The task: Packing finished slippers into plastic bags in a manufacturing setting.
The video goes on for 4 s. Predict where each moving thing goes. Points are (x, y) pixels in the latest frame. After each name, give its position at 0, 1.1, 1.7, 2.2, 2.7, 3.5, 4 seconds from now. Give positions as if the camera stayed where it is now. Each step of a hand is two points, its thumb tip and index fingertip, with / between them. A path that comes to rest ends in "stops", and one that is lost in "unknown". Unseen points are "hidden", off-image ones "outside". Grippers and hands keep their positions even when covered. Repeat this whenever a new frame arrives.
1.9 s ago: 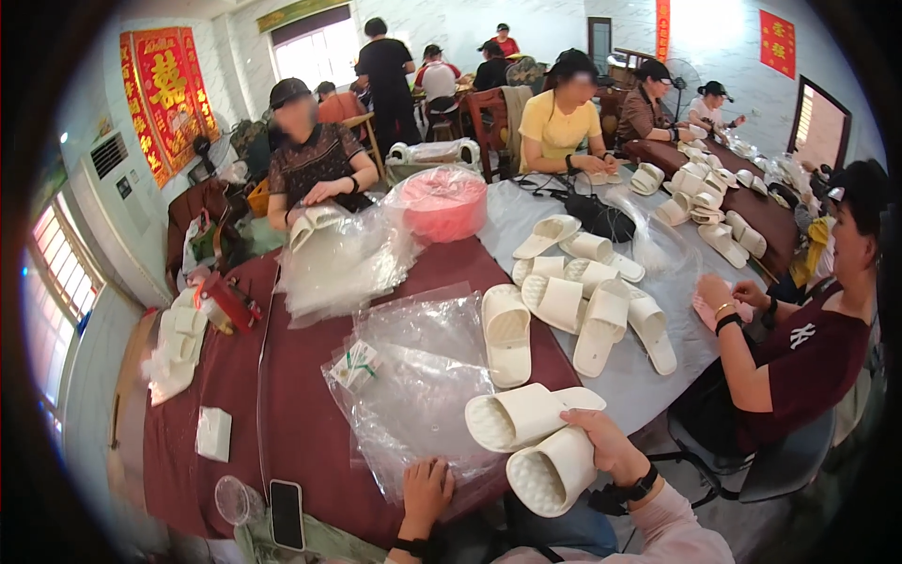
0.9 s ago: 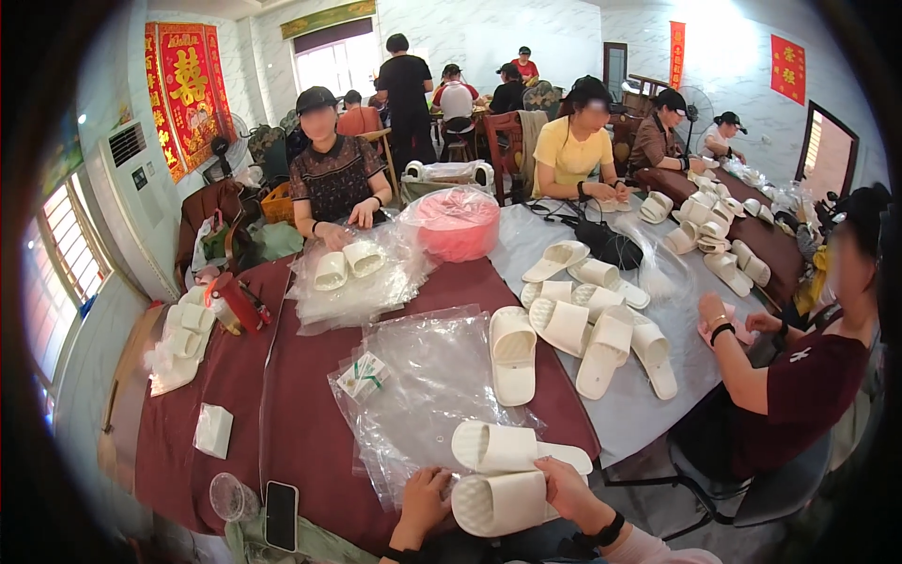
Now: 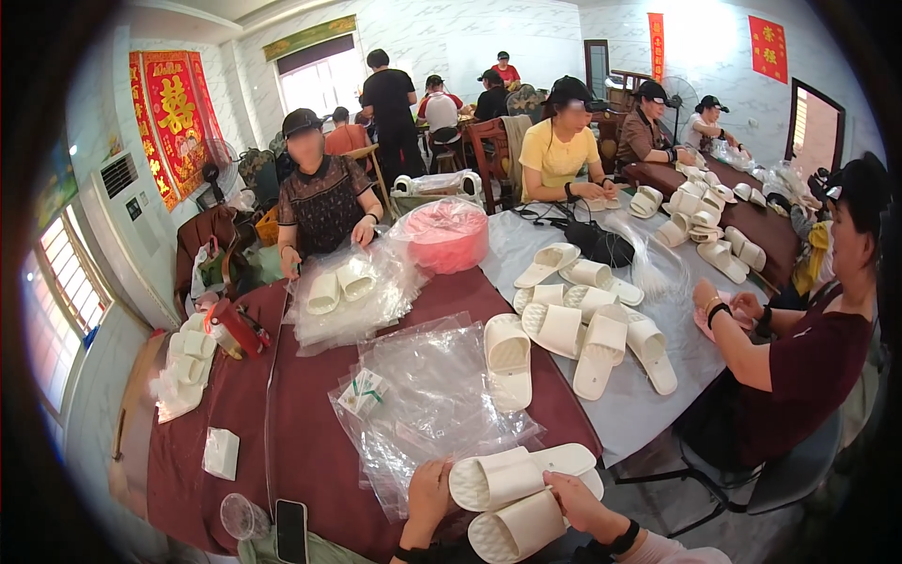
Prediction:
white slipper: (533, 519) (489, 502) (466, 485) (459, 476) (455, 470) (474, 480) (465, 472)
white slipper: (519, 474) (515, 458) (496, 447) (497, 438) (498, 435) (523, 446) (515, 452)
clear plastic bag: (437, 406) (434, 410) (444, 414) (443, 414) (445, 411) (458, 420) (455, 430)
left hand: (451, 465)/(451, 460) (455, 479)/(453, 458) (461, 484)/(466, 461) (423, 466)/(408, 441) (384, 424)/(352, 403) (363, 416)/(337, 402) (439, 486)/(429, 457)
right hand: (543, 477)/(533, 485) (515, 471)/(493, 473) (477, 465)/(464, 457) (467, 458)/(474, 445) (454, 463)/(472, 444) (481, 461)/(500, 443) (485, 464)/(504, 449)

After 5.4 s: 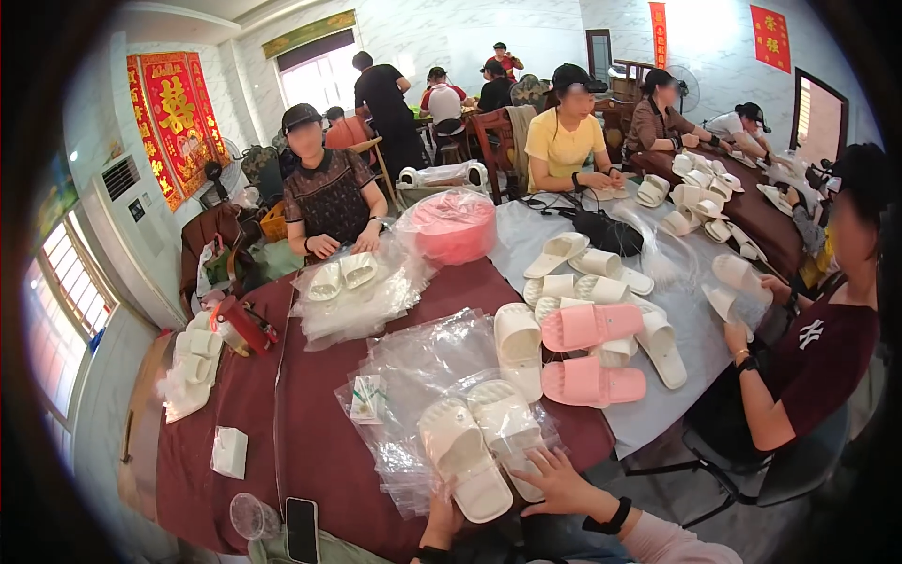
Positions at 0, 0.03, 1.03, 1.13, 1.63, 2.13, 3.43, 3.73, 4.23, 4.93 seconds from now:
white slipper: (464, 458) (464, 459) (464, 459) (463, 460) (463, 460) (464, 459) (459, 455) (443, 433) (431, 414) (430, 419)
white slipper: (513, 437) (513, 438) (512, 431) (512, 429) (498, 413) (493, 406) (490, 398) (490, 398) (490, 398) (481, 404)
right hand: (522, 505)/(513, 463) (528, 505)/(514, 466) (538, 499)/(523, 440) (537, 499)/(523, 439) (529, 475)/(532, 439) (521, 462)/(527, 442) (495, 514)/(476, 490) (483, 487)/(473, 468) (461, 466)/(452, 441) (493, 468)/(492, 445)

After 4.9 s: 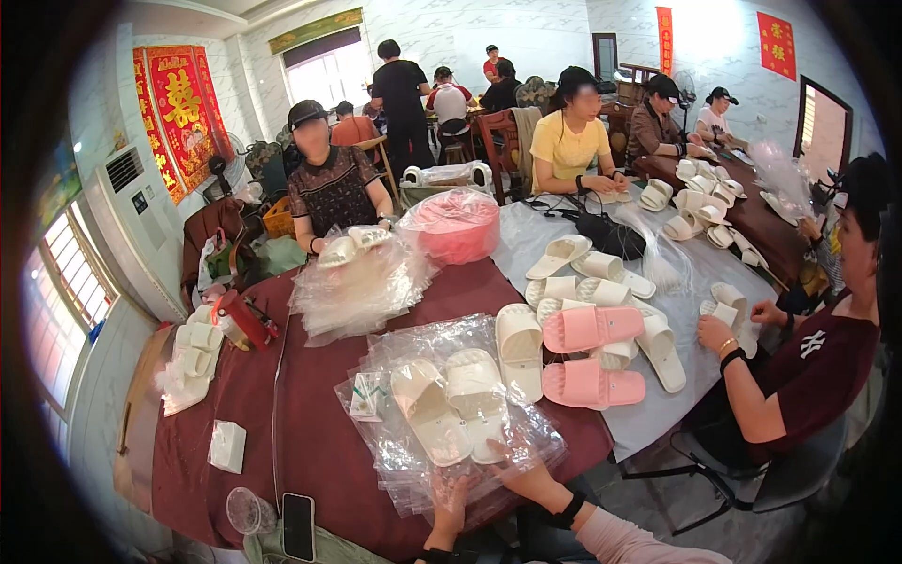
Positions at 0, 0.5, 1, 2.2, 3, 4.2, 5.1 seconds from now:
left hand: (460, 478)/(449, 461) (455, 478)/(463, 480) (459, 479)/(466, 481) (459, 483)/(469, 486) (465, 487)/(475, 495) (441, 528)/(456, 514) (456, 372)/(411, 348)
right hand: (489, 468)/(489, 445) (485, 459)/(487, 434) (493, 446)/(496, 424) (488, 458)/(485, 441) (505, 457)/(502, 428) (551, 489)/(553, 470) (589, 381)/(636, 353)

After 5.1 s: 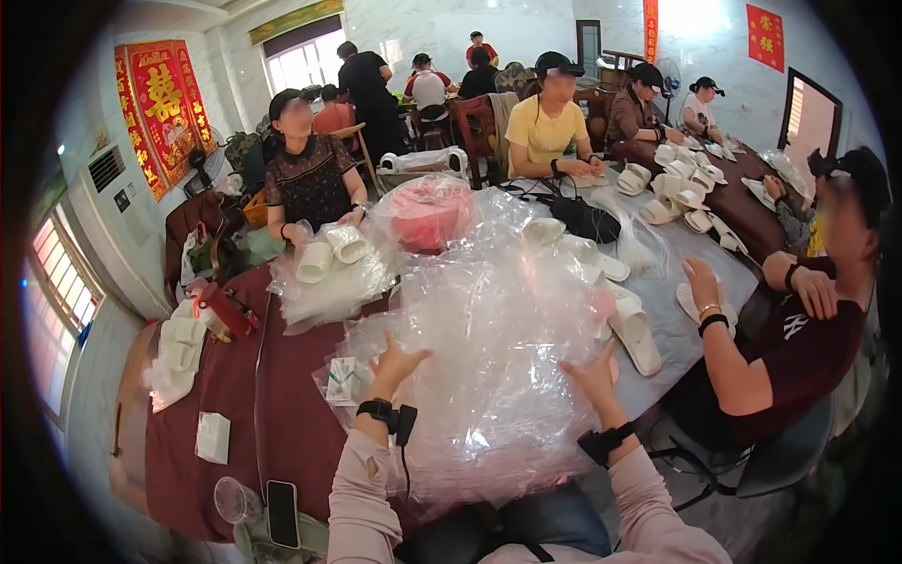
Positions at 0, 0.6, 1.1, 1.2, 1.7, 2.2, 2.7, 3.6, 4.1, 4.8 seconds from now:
thick stack of clear plastic bags: (493, 374) (505, 371) (516, 376) (516, 372) (518, 375) (509, 400) (458, 422) (467, 424) (458, 440) (458, 428)
loose bunch of clear plastic bags: hidden hidden hidden hidden hidden (535, 279) (511, 287) (515, 282) (538, 248) (447, 399)
left hand: (429, 356)/(385, 333) (452, 373)/(437, 352) (466, 383)/(440, 359) (470, 383)/(446, 358) (464, 380)/(442, 367) (448, 390)/(432, 377) (387, 425)/(376, 408) (387, 419)/(379, 411) (392, 421)/(380, 407) (384, 414)/(385, 404)
right hand: (563, 364)/(610, 336) (574, 359)/(592, 337) (506, 385)/(518, 346) (505, 377)/(521, 337) (477, 400)/(474, 348) (483, 385)/(472, 352) (539, 281)/(589, 265) (565, 258)/(582, 247) (652, 192)/(639, 180) (489, 355)/(500, 307)

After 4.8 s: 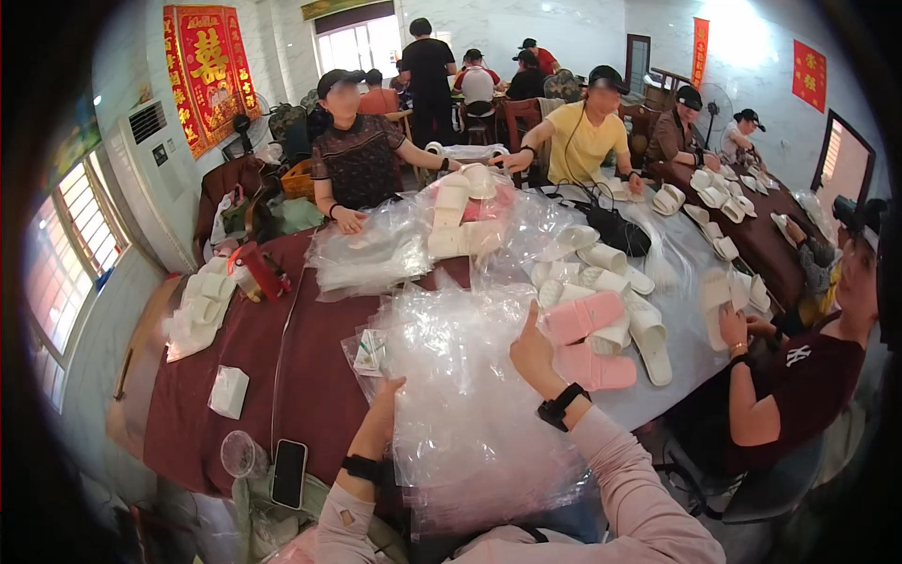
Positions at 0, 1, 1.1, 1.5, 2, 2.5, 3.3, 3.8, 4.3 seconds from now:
thick stack of clear plastic bags: (479, 409) (486, 414) (480, 410) (487, 405) (464, 405) (479, 401) (474, 400) (474, 401) (462, 405)
loose clear plastic bag: (514, 254) (514, 254) (514, 254) (514, 254) (504, 262) (535, 210) (451, 381) hidden hidden
left hand: (413, 385)/(414, 377) (445, 399)/(430, 355) (469, 428)/(482, 380) (476, 459)/(484, 400) (478, 463)/(481, 406) (485, 458)/(488, 400) (442, 387)/(425, 370) (435, 388)/(390, 372) (406, 414)/(407, 404)
right hand: (518, 344)/(535, 300) (441, 370)/(464, 328) (449, 366)/(467, 327) (548, 301)/(560, 288) (554, 278)/(557, 279) (619, 217)/(606, 187) (546, 349)/(544, 328) (545, 364)/(573, 347) (526, 385)/(519, 377)

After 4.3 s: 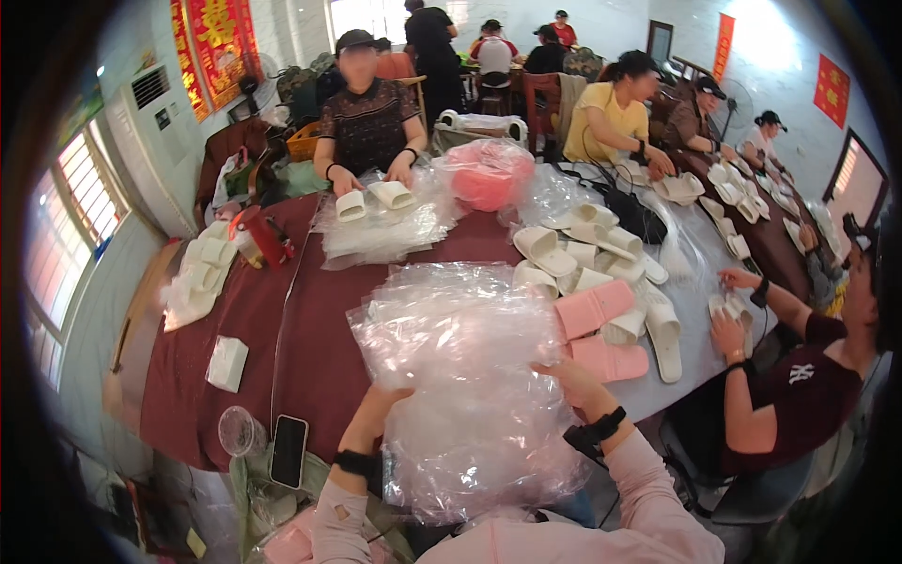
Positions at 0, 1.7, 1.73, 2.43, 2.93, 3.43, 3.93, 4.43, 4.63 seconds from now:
white slipper: hidden (504, 314) (510, 306) (563, 254) (445, 367) (430, 373) stops
white slipper: hidden (540, 280) (548, 270) (636, 240) (495, 336) (479, 341) stops
clear plastic bag: hidden (518, 301) (525, 293) (596, 263) (469, 354) (452, 360) stops
label stack with green band: (369, 326) (369, 326) (369, 326) (369, 326) (369, 326) (351, 324) (352, 321) (310, 283) (381, 272)
thick stack of clear plastic bags: (469, 388) (424, 396) (431, 393) (457, 355) (463, 366) (446, 370) stops
left hand: (409, 394)/(409, 383) (335, 418)/(343, 417) (340, 413)/(349, 413) (424, 316)/(425, 318) (408, 323)/(408, 323) (389, 325)/(388, 325) (357, 337)/(349, 314) (326, 298)/(305, 282) (375, 295)/(364, 265)
right hand: (534, 368)/(526, 359) (525, 317)/(530, 321) (539, 311)/(543, 316) (669, 248)/(668, 246) (517, 331)/(527, 320) (504, 330)/(512, 315) (501, 335)/(508, 325) stops

